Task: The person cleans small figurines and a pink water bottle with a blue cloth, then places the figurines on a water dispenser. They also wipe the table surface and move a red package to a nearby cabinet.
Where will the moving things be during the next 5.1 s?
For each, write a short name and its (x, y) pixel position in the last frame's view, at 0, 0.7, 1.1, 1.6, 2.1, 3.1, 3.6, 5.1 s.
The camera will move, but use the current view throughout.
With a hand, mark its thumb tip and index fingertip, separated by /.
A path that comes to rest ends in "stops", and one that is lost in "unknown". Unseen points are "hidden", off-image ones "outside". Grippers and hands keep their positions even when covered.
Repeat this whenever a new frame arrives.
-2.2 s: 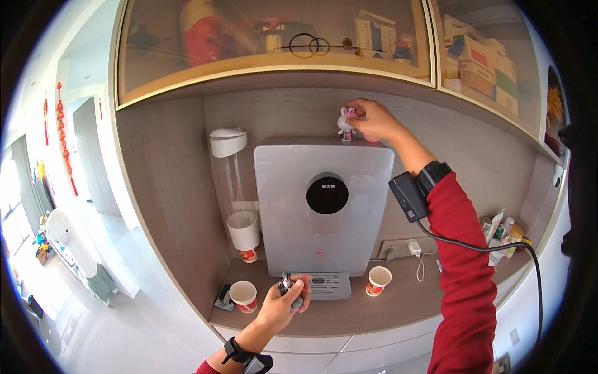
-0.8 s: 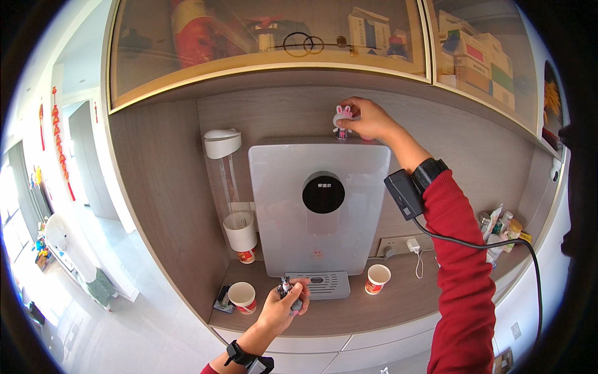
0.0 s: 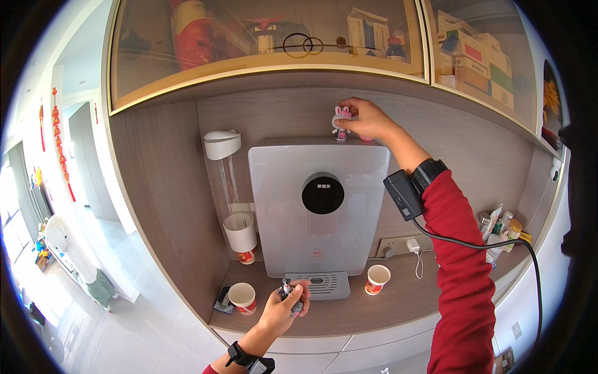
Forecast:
black and white figurine: (286, 286) (298, 277) (314, 267) (324, 150) (298, 131) (280, 132) (280, 132) (275, 131)
small gray-blue and pink figurine: (296, 307) (309, 298) (313, 302) (284, 302) (280, 296) (271, 294) (270, 294) (302, 262)
left hand: (298, 287)/(308, 285) (311, 277)/(318, 281) (323, 281)/(326, 287) (283, 290)/(284, 288) (272, 297)/(277, 275) (264, 291)/(268, 283) (264, 290)/(267, 283) (296, 270)/(296, 258)
right hand: (336, 124)/(339, 106) (330, 250)/(327, 234) (318, 266)/(318, 253) (326, 144)/(326, 134) (300, 126)/(296, 118) (279, 131)/(277, 120) (279, 131)/(277, 120) (311, 274)/(310, 254)

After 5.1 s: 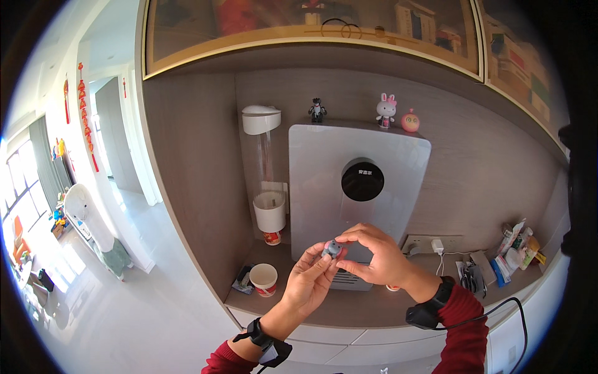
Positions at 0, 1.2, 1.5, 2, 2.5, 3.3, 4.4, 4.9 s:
small gray-blue and pink figurine: (332, 249) (347, 115) stops
left hand: (325, 256)/(327, 244) (304, 268)/(306, 254) (306, 269)/(308, 254) (306, 275)/(309, 262) (306, 276)/(309, 264) unknown
right hand: (341, 262)/(343, 241) (352, 119)/(348, 111) (352, 110)/(351, 105) (388, 110)/(391, 90) (378, 118)/(385, 97) (374, 120)/(385, 96) (405, 129)/(412, 113) (406, 128)/(411, 113)

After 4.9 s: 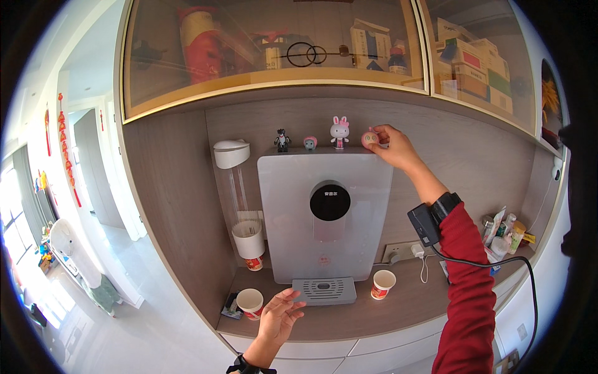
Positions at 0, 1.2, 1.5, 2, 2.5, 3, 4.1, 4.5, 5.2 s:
round pink figurine: (370, 139) (366, 138) (365, 138) (367, 138) (362, 133) (361, 136) (382, 135) hidden hidden
left hand: (290, 302)/(292, 291) (301, 308)/(303, 298) (300, 308)/(302, 298) (319, 265)/(323, 249) (364, 134)/(366, 126) (357, 136)/(362, 133) (377, 325)/(378, 318) outside unknown
right hand: (369, 146)/(373, 130) (364, 132)/(367, 133) (364, 130)/(365, 130) (367, 131)/(365, 133) (362, 134)/(357, 133) (363, 133)/(360, 136) (427, 309)/(428, 300) unknown

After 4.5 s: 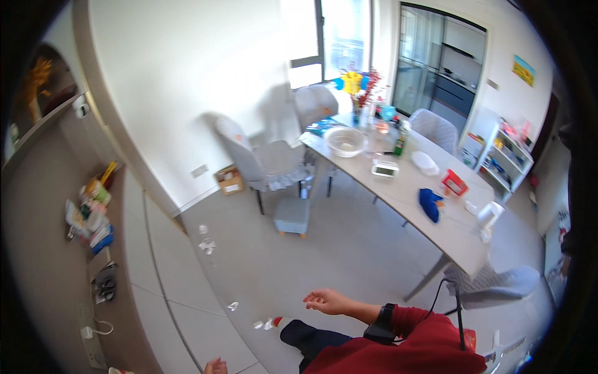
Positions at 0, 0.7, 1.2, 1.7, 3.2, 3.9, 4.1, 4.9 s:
blue cloth: (430, 204) (442, 186) (428, 196) (470, 216) (452, 187) (466, 229) (475, 215) (444, 186)
red package: (454, 182) (454, 182) (454, 182) (454, 182) (416, 159) (434, 173) (429, 167) (411, 171)
left hand: (223, 366)/(220, 359) (328, 274)/(327, 265) (385, 223)/(383, 219) (424, 189)/(423, 181) (397, 161)/(398, 158) (415, 172)/(417, 170) (411, 168)/(412, 166) (392, 177)/(394, 173)
right hand: (308, 305)/(304, 302) (421, 210)/(426, 201) (407, 229)/(406, 220) (459, 253)/(463, 245) (434, 228)/(432, 218) (459, 272)/(461, 264) (461, 249)/(468, 241) (425, 219)/(423, 214)

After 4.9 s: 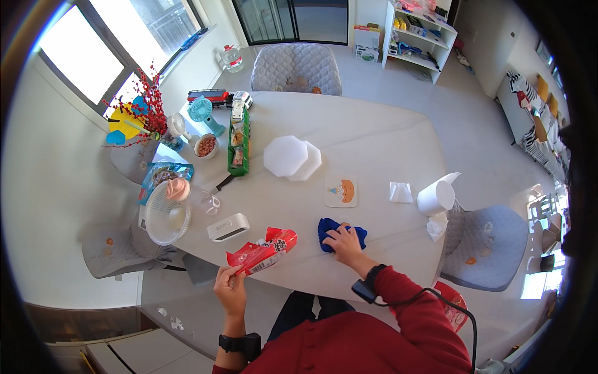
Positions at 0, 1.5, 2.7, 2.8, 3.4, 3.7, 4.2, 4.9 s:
blue cloth: (338, 234) (366, 188) hidden hidden hidden hidden hidden hidden
red package: (263, 252) (253, 264) (224, 356) (221, 364) outside outside hidden hidden
left hand: (241, 273)/(240, 266) (237, 285)/(235, 281) (223, 365)/(216, 364) (219, 373)/(213, 373) outside outside unknown
right hand: (334, 248)/(328, 244) (356, 200)/(350, 195) (241, 322)/(237, 321) (234, 332)/(231, 330) outside outside outside outside

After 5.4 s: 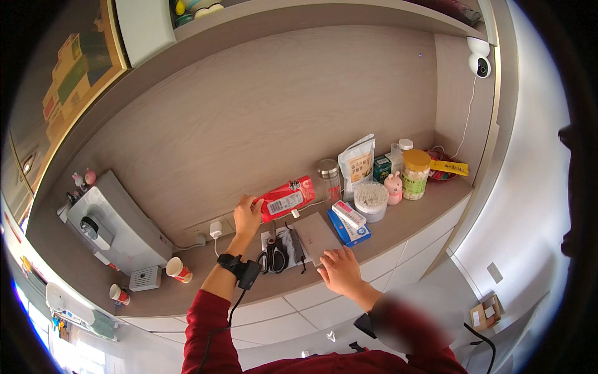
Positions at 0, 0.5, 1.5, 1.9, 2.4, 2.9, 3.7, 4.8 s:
red package: (285, 199) (296, 204) (300, 206) (300, 207) (300, 207) hidden hidden hidden
left hand: (262, 201)/(258, 202) (279, 206)/(268, 199) (287, 214)/(278, 202) (283, 215)/(271, 201) (317, 312)/(326, 301) outside unknown
right hand: (321, 271)/(323, 258) (328, 278)/(329, 264) (327, 283)/(328, 266) (322, 283)/(324, 263) (370, 350)/(373, 348) outside outside unknown

